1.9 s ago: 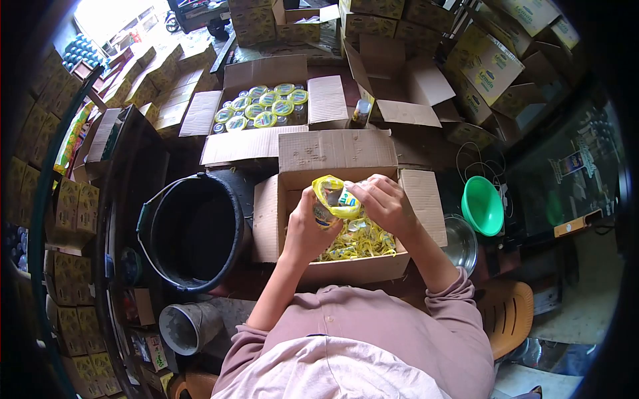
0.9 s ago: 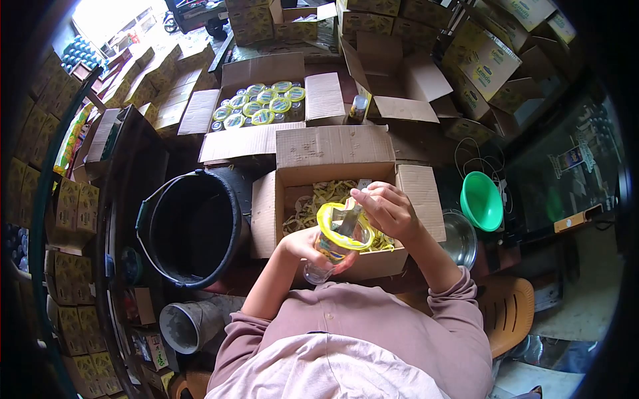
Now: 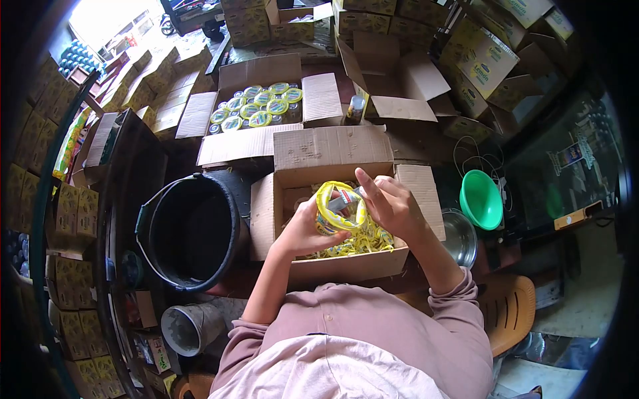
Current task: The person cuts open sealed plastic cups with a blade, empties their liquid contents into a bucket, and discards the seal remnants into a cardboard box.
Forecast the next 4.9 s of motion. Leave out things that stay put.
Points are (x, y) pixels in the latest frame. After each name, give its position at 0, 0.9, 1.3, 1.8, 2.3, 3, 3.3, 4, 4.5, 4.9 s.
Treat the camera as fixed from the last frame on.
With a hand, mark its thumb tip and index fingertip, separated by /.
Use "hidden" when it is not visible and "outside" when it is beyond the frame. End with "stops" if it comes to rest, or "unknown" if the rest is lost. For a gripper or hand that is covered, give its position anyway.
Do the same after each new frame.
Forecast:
clear plastic cup with yellow rim: (338, 210) (343, 244) (332, 237) (311, 216) (304, 197) (297, 204) (302, 205) (310, 200) (314, 204) (315, 204)
small metal blade: (349, 198) (354, 219) (366, 172) (374, 182) (383, 192) (342, 211) (343, 198) (345, 183) (358, 176) (351, 191)
printed plastic seal film: (340, 204) (353, 233) (366, 188) hidden hidden hidden hidden hidden hidden hidden
left hand: (346, 235)/(342, 200) (317, 258)/(361, 265) (301, 251)/(354, 250) (299, 250)/(331, 204) (313, 218)/(286, 174) (321, 221)/(282, 184) (325, 222)/(285, 184) (331, 218)/(293, 185) (335, 225)/(299, 184) (336, 225)/(299, 186)
right hand: (367, 195)/(359, 164) (360, 208)/(353, 194) (382, 181)/(373, 167) (392, 219)/(382, 206) (389, 203)/(388, 193) (347, 226)/(348, 217) (343, 219)/(346, 208) (343, 205)/(344, 191) (349, 203)/(356, 194) (347, 215)/(351, 207)

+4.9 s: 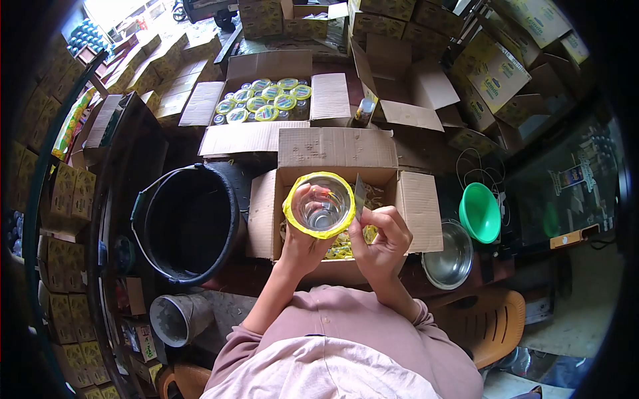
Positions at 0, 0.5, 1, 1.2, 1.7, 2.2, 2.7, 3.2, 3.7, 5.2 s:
clear plastic cup with yellow rim: (321, 206) (324, 207) (327, 212) (326, 210) (330, 213) (330, 217) (338, 228) (334, 224) (331, 222) (339, 228)
small metal blade: (359, 197) (363, 196) (365, 191) (367, 189) (368, 196) (365, 195) (367, 196) (370, 205) (369, 219) (366, 206)
left hand: (340, 230)/(306, 187) (342, 231)/(310, 189) (344, 236)/(318, 192) (342, 236)/(318, 190) (343, 239)/(323, 193) (341, 244)/(327, 197) (341, 255)/(339, 208) (335, 252)/(333, 204) (335, 251)/(330, 202) (336, 255)/(335, 208)
right hand: (353, 221)/(358, 213) (356, 218)/(361, 207) (357, 218)/(362, 206) (357, 213)/(365, 205) (362, 218)/(366, 209) (363, 219)/(367, 208) (364, 223)/(368, 211) (367, 229)/(372, 220) (367, 236)/(372, 231) (367, 228)/(370, 221)

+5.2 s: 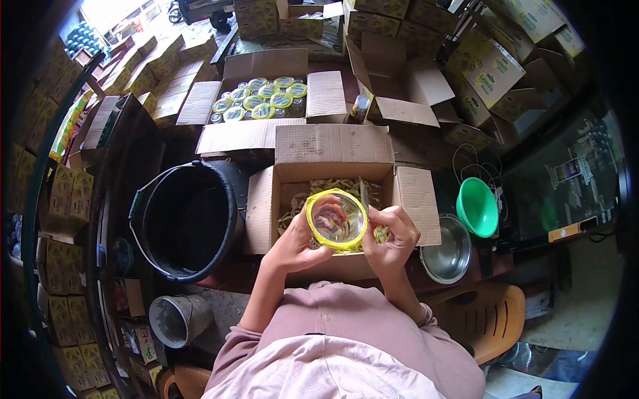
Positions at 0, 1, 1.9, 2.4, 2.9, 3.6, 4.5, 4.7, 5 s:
left hand: (334, 246)/(333, 199) (338, 241)/(326, 192) (338, 241)/(326, 190) (343, 246)/(328, 198) (344, 253)/(336, 205) (348, 257)/(329, 198) (345, 253)/(329, 199) (345, 243)/(326, 194) (348, 243)/(326, 195)
right hand: (364, 218)/(367, 210) (364, 224)/(368, 215) (361, 224)/(365, 218) (361, 222)/(365, 214) (362, 222)/(365, 214) (363, 225)/(366, 216) (361, 225)/(364, 217) (362, 229)/(365, 222) (358, 231)/(364, 225)

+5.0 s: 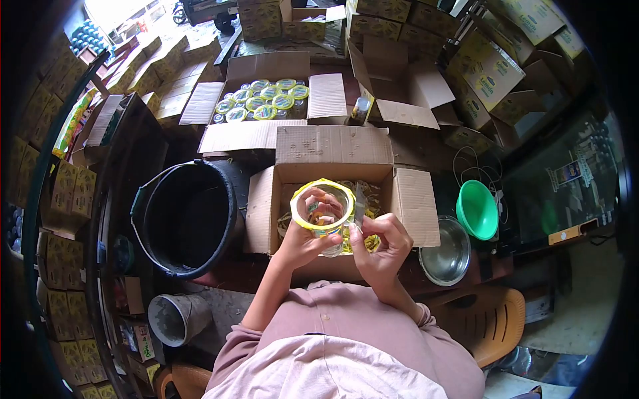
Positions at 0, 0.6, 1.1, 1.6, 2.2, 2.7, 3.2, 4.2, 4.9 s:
small metal blade: (359, 205) (360, 206) (364, 191) (365, 205) (363, 199) (368, 200) (367, 190) (365, 189) (358, 203)
right hand: (354, 228)/(360, 222) (354, 229)/(361, 224) (360, 217)/(364, 205) (358, 228)/(365, 222) (361, 222)/(364, 211) (364, 222)/(367, 214) (364, 213)/(367, 205) (363, 213)/(366, 201) (359, 217)/(361, 211)

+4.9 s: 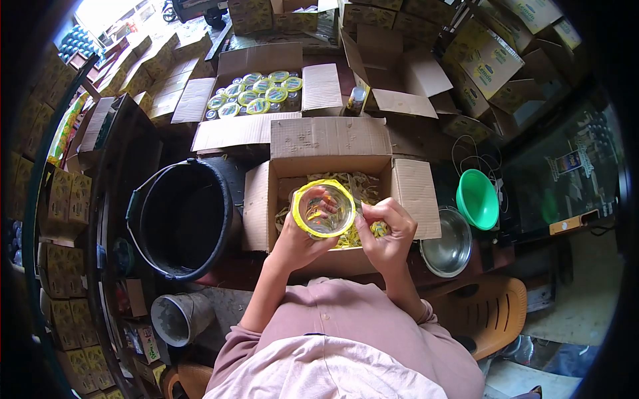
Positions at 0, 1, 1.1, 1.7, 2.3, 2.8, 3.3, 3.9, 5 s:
left hand: (337, 234)/(323, 193) (337, 232)/(321, 188) (337, 234)/(322, 190) (338, 247)/(331, 199) (343, 247)/(335, 200) (342, 245)/(331, 197) (337, 235)/(322, 190) (337, 238)/(324, 191) (331, 234)/(321, 188)

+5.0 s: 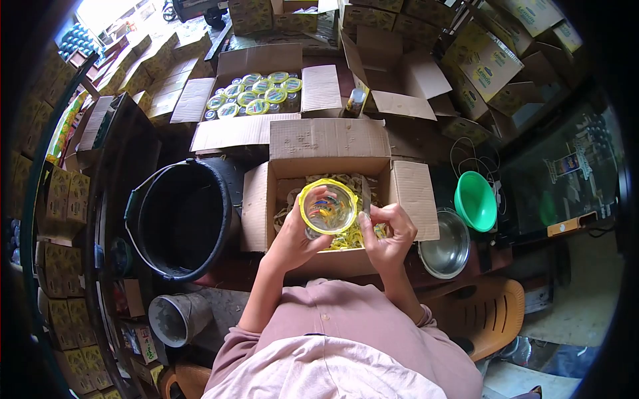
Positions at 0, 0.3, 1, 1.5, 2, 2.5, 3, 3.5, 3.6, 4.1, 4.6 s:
clear plastic cup with yellow rim: (327, 208) (328, 211) (329, 216) (331, 219) (330, 218) (331, 221) (334, 224) (334, 224) (333, 221) (336, 218) (337, 224)
small metal blade: (365, 197) (357, 203) (359, 193) (347, 205) (350, 208) (348, 207) (348, 206) (354, 199) (355, 196) (362, 198) (363, 197)
left hand: (330, 235)/(321, 190) (331, 240)/(321, 192) (336, 241)/(330, 198) (335, 245)/(330, 199) (331, 246)/(327, 197) (329, 247)/(329, 199) (331, 250)/(337, 206) (338, 254)/(335, 203) (344, 253)/(329, 199) (342, 243)/(336, 200) (343, 250)/(341, 206)

